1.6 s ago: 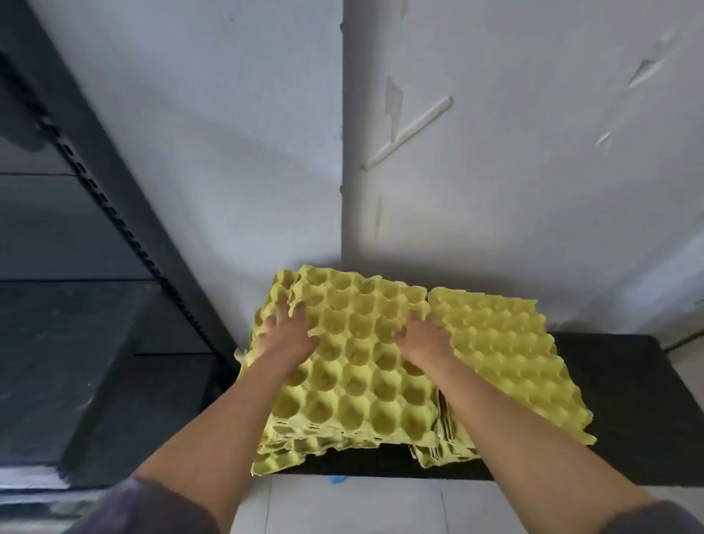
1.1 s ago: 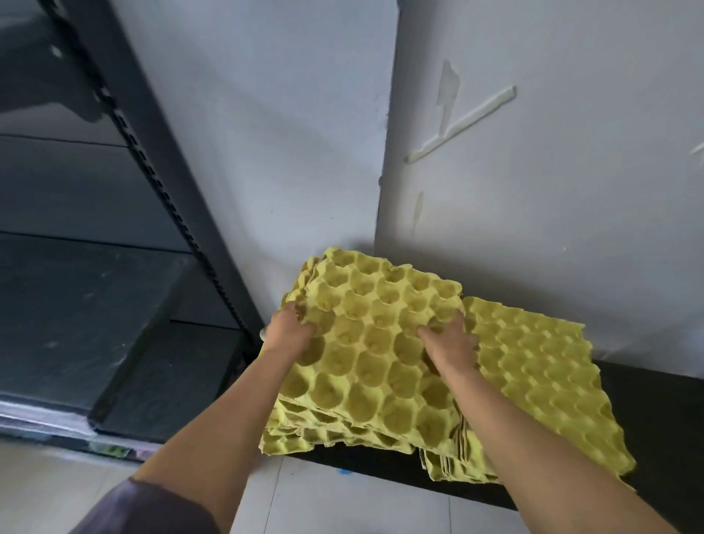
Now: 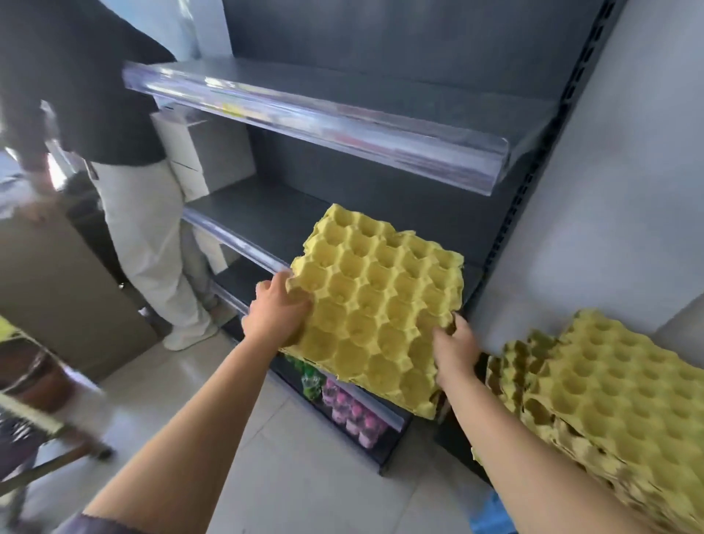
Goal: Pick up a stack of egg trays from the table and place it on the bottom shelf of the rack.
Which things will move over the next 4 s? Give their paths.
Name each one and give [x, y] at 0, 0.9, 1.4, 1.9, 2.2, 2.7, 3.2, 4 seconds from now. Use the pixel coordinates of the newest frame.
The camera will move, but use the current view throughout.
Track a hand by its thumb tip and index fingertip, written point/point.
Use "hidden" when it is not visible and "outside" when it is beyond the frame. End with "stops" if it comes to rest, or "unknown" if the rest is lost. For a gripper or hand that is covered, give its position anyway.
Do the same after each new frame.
yellow egg tray stack: [374, 306] [292, 232] [290, 214] [270, 213] [260, 205] stops
yellow egg tray stack: [629, 402] [629, 402] [629, 402] [629, 402] [629, 402] [629, 402] [629, 402] [646, 400]
left hand: [309, 295]/[289, 271] [244, 241]/[261, 217] [244, 220]/[260, 204] [223, 220]/[238, 204] [239, 209]/[251, 202] [347, 242]/[351, 240] [578, 328]/[585, 330] [604, 391]/[604, 363]
right hand: [439, 327]/[448, 311] [317, 224]/[333, 221] [258, 234]/[267, 224] [242, 228]/[248, 222] [248, 218]/[258, 210] [375, 270]/[390, 268] [676, 417]/outside outside

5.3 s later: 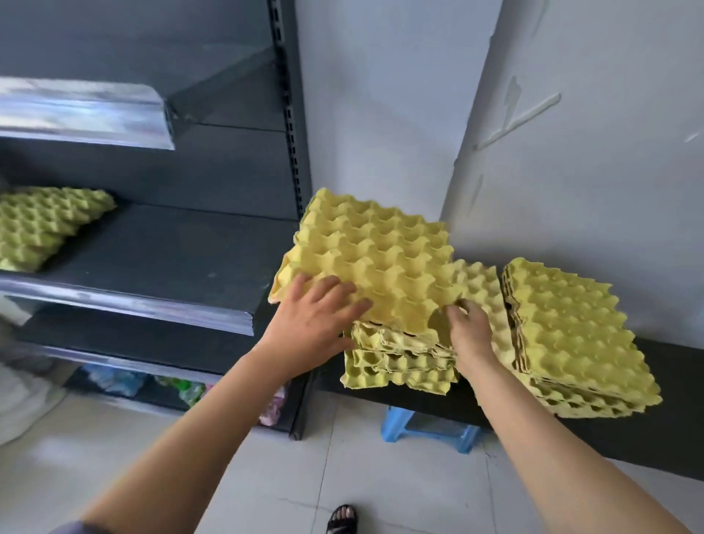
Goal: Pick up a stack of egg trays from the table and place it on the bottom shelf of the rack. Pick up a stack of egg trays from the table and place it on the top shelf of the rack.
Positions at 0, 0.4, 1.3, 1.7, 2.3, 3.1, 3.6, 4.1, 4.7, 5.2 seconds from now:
yellow egg tray stack: [368, 264] [251, 275] [211, 255] [220, 252] [204, 251] stops
pale yellow egg tray stack: [481, 299] [481, 299] [481, 299] [481, 299] [481, 299] [481, 299] [440, 304] [441, 302] [441, 277] [459, 273]
left hand: [349, 349]/[361, 300] [172, 339]/[198, 331] [92, 303]/[125, 290] [110, 295]/[136, 285] [255, 226]/[265, 226] [445, 220]/[445, 223] [410, 291]/[406, 264] [399, 289]/[394, 292] [395, 254]/[389, 261] [434, 258]/[426, 216]
right hand: [450, 304]/[456, 296] [316, 298]/[337, 284] [184, 284]/[197, 263] [181, 296]/[184, 288] [311, 229]/[322, 220] [516, 236]/[517, 232] [474, 300]/[479, 285] [461, 318]/[467, 298] [496, 289]/[516, 291] [530, 316]/[537, 293]

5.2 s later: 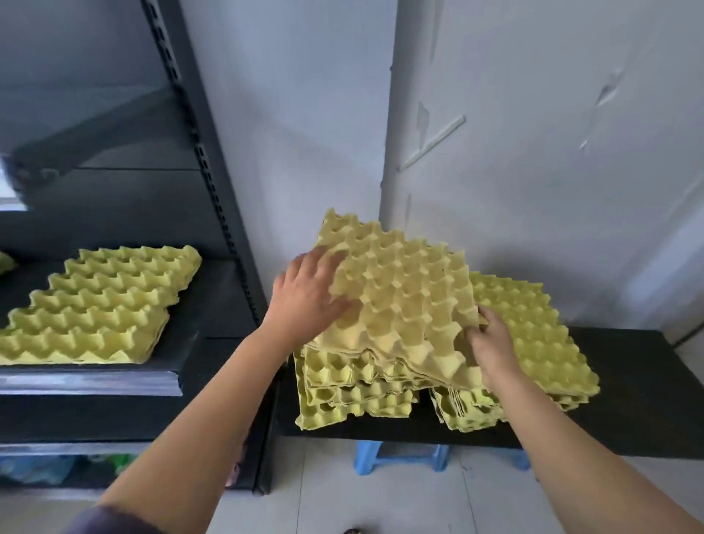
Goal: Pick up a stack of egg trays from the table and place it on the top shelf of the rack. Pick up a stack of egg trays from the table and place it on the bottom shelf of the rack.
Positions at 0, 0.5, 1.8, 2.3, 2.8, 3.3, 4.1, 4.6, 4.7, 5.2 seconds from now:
pale yellow egg tray stack: [391, 297] [331, 231] outside outside outside outside stops
yellow egg tray stack: [347, 371] [347, 371] [347, 371] [347, 371] [347, 371] [347, 371] [347, 371] [347, 371] [347, 371] [359, 326]
left hand: [355, 289]/[343, 246] [224, 356]/[269, 320] outside outside outside outside [261, 154]/[289, 158] [384, 243]/[387, 246] [376, 266]/[380, 264] [355, 377]/[366, 343]
right hand: [465, 331]/[469, 305] [454, 297]/[456, 256] outside outside outside outside [333, 167]/[356, 145] [430, 258]/[435, 247] [427, 280]/[429, 268] [404, 344]/[407, 332]

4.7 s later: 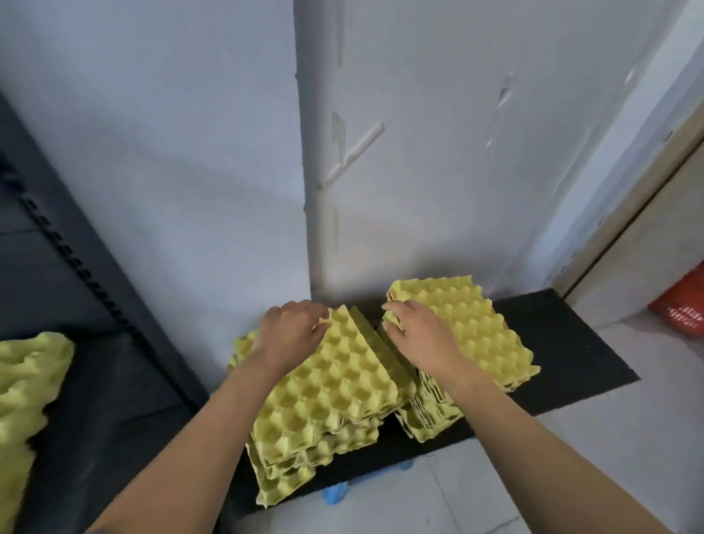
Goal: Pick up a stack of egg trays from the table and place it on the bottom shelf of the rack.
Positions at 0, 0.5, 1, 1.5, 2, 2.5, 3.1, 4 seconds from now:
yellow egg tray stack: [324, 380] [308, 371] [310, 369] [311, 337] [259, 348] outside outside outside
left hand: [326, 315]/[328, 309] [320, 436]/[323, 391] [294, 447]/[316, 410] [290, 409]/[305, 375] [228, 493]/[248, 450] outside outside outside
right hand: [386, 319]/[383, 302] [365, 380]/[364, 363] [376, 376]/[381, 374] [395, 351]/[388, 352] [373, 375]/[366, 362] [92, 503]/[126, 483] outside outside

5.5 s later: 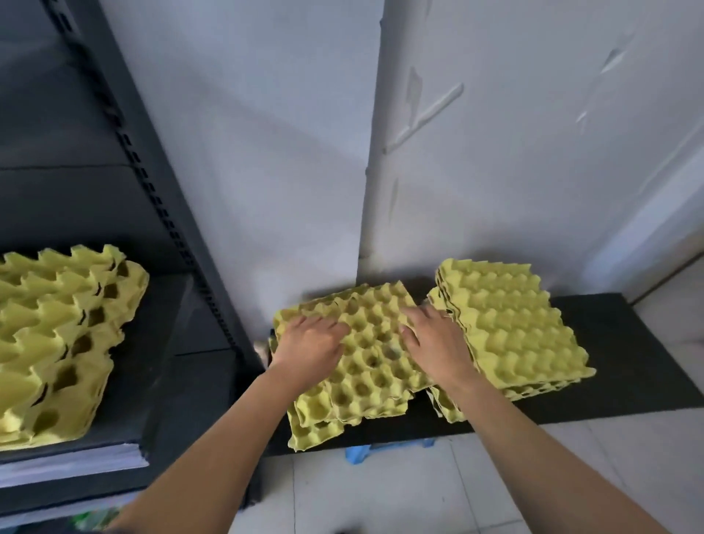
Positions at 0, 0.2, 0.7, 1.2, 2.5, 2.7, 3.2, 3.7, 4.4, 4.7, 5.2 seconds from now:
stained yellow egg tray stack: [368, 347] [368, 347] [372, 342] [376, 320] [187, 372] [64, 408] outside outside outside outside outside
left hand: [339, 340]/[345, 335] [367, 360]/[371, 342] [364, 406]/[386, 376] [358, 370]/[375, 337] outside outside outside outside outside outside outside
right hand: [401, 323]/[400, 304] [411, 342]/[411, 327] [411, 379]/[411, 358] [417, 368]/[407, 341] [318, 450]/[317, 417] [199, 492]/[191, 465] outside outside outside outside outside

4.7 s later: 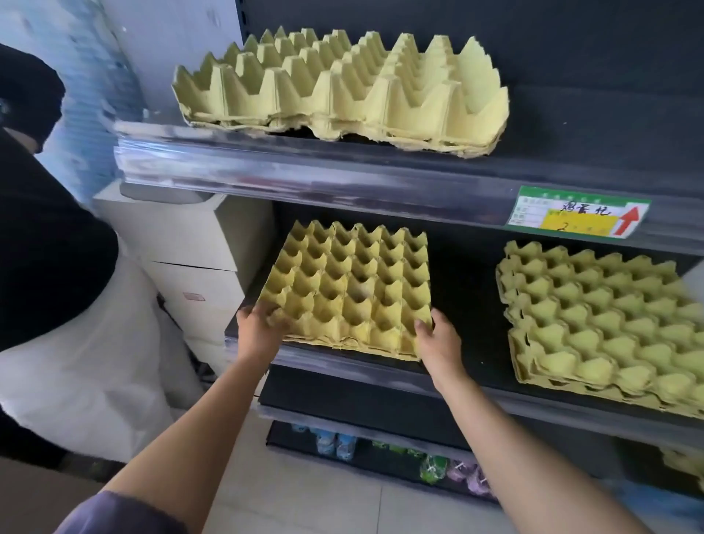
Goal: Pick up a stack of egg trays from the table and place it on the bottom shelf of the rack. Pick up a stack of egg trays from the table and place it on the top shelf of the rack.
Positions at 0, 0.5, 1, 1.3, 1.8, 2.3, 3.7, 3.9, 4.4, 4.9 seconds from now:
stained yellow egg tray stack: [350, 288] [351, 274] stops
left hand: [286, 322]/[277, 306] [352, 300]/[350, 277] outside outside outside outside outside outside outside outside
right hand: [419, 320]/[431, 306] [462, 308]/[470, 286] outside outside outside outside outside outside outside outside

